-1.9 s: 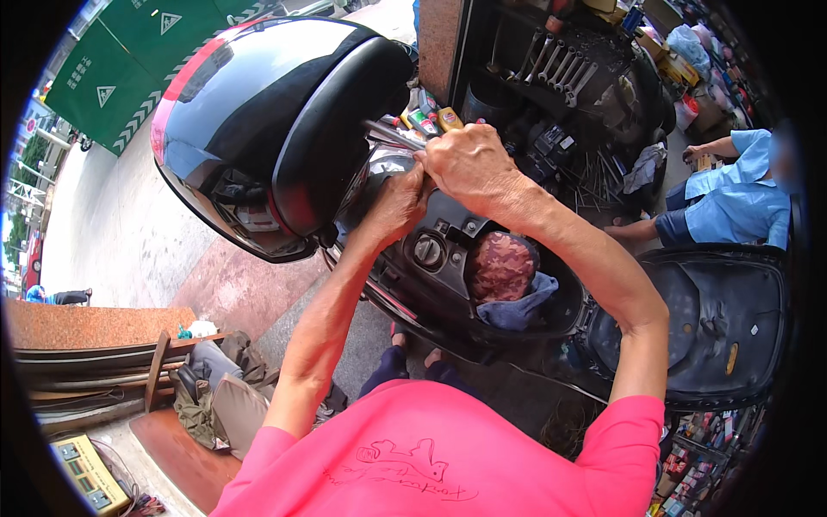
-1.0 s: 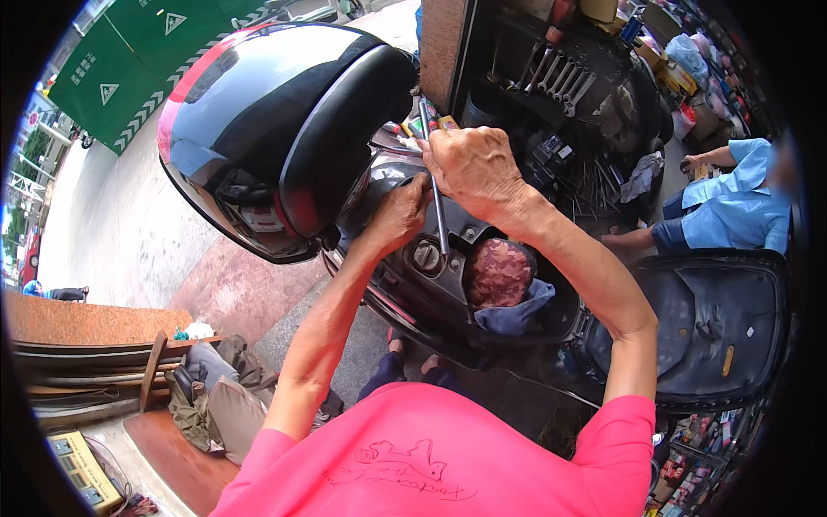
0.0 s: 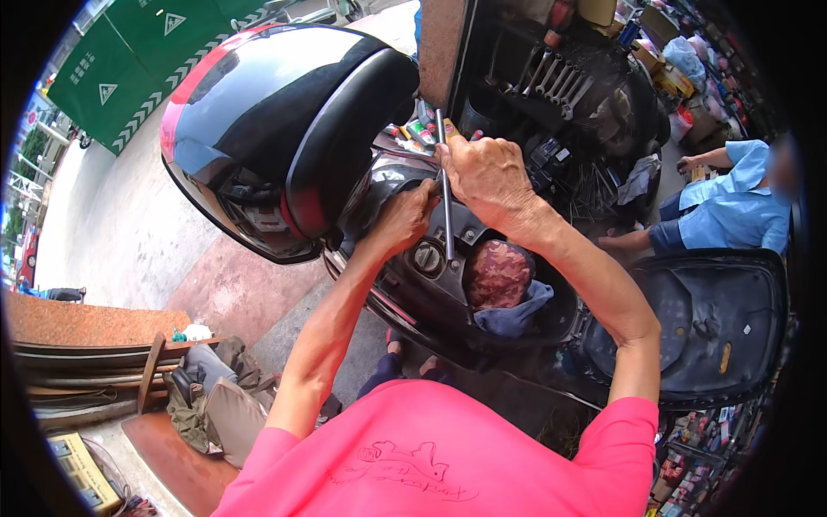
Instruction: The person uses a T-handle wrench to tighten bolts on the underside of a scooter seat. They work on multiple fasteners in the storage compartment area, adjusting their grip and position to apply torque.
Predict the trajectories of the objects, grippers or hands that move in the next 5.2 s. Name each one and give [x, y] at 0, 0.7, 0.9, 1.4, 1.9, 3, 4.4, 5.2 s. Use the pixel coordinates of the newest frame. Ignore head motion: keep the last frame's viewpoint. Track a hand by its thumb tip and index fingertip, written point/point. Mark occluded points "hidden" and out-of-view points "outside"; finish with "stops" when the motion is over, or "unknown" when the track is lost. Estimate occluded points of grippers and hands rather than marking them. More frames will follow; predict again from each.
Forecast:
metal T-handle wrench: [446, 186] [442, 193] [415, 166] [437, 179] [445, 200] [446, 188] [430, 170] [443, 183]
left hand: [435, 201]/[432, 196] [432, 199]/[431, 195] [431, 195]/[434, 188] [440, 193]/[444, 183] [430, 197]/[443, 190] [440, 198]/[444, 192] [439, 188]/[438, 178] [454, 198]/[459, 188]
right hand: [438, 160]/[446, 158] [443, 166]/[441, 154] [428, 180]/[440, 168] [442, 170]/[449, 148] [433, 161]/[438, 155] [434, 161]/[456, 176] [431, 171]/[454, 182] [441, 163]/[461, 166]

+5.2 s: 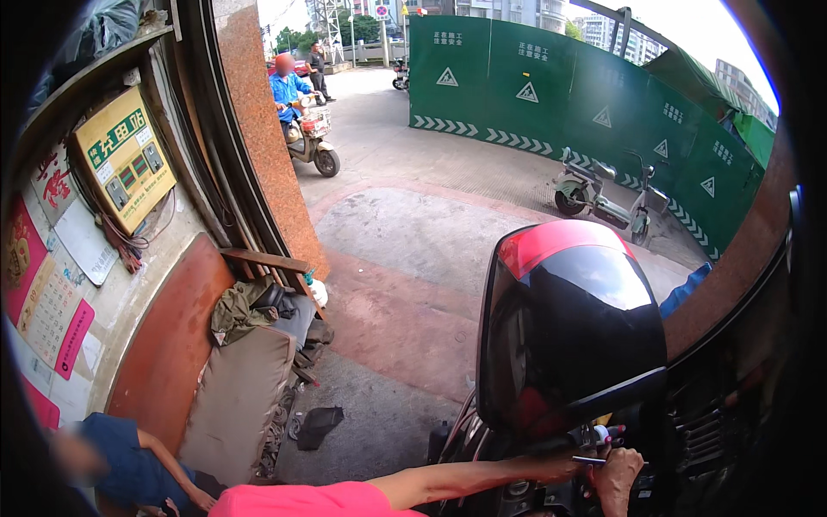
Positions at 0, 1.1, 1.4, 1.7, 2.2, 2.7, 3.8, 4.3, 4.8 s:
metal T-handle wrench: [591, 461] [594, 469] [603, 510] [465, 511] [348, 495] [336, 462] [280, 469] [276, 472] [268, 481]
left hand: [584, 475]/[592, 473] [583, 475]/[582, 478] [578, 500]/[578, 493] [461, 500]/[449, 492] [343, 460]/[326, 450] [360, 423]/[350, 404] [311, 442]/[310, 423] [297, 439]/[296, 425] [293, 447]/[293, 429]
right hand: [606, 451]/[609, 463] [586, 475]/[594, 467] [613, 516]/[616, 515] outside outside [324, 481]/[330, 484] [263, 489]/[270, 492] [265, 494]/[273, 498] [259, 506]/[262, 505]

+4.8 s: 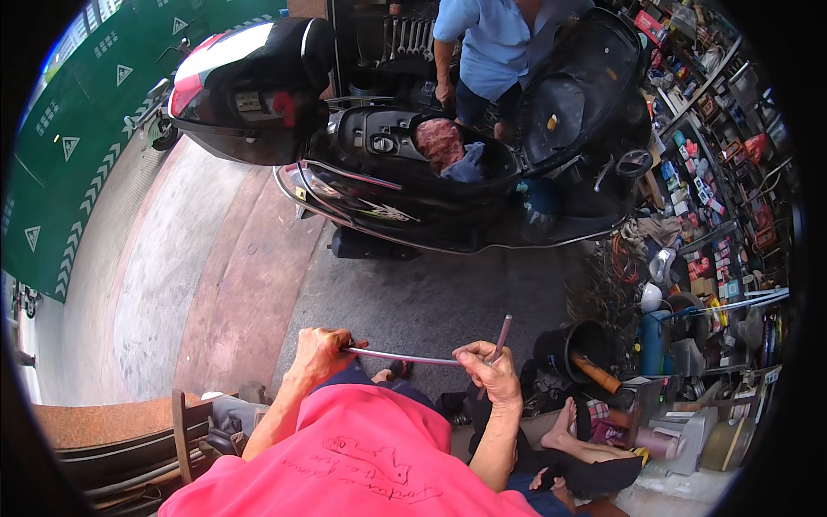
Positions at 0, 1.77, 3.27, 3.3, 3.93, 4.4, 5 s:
right hand: [459, 354]/[456, 355] [469, 339]/[465, 349] [460, 340]/[456, 351] stops

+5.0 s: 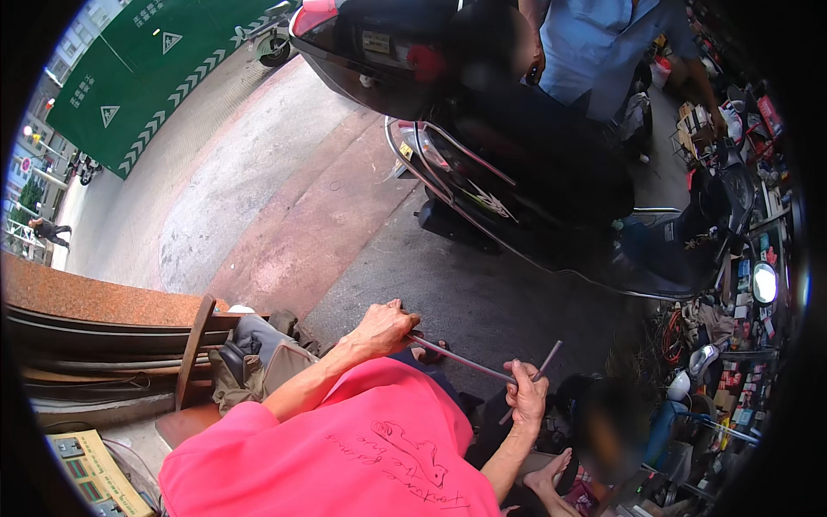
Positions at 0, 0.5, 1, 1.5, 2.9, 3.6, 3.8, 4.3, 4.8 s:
metal T-handle wrench: [469, 362] [466, 361] [466, 360] [463, 359] [480, 369] [462, 351] [454, 345] [428, 340] [473, 379]
left hand: [414, 339]/[404, 330] [411, 337]/[403, 327] [410, 337]/[403, 328] [406, 331]/[403, 323] [450, 329]/[426, 323] [398, 283]/[419, 302] [418, 297]/[414, 318] [402, 273]/[371, 313] [442, 311]/[410, 352]
right hand: [516, 360]/[509, 368] [514, 360]/[506, 368] [513, 359]/[505, 367] [511, 358]/[501, 366] [521, 374]/[510, 379] [517, 377]/[503, 378] [515, 374]/[501, 376] [492, 364]/[482, 367] [522, 412]/[516, 408]

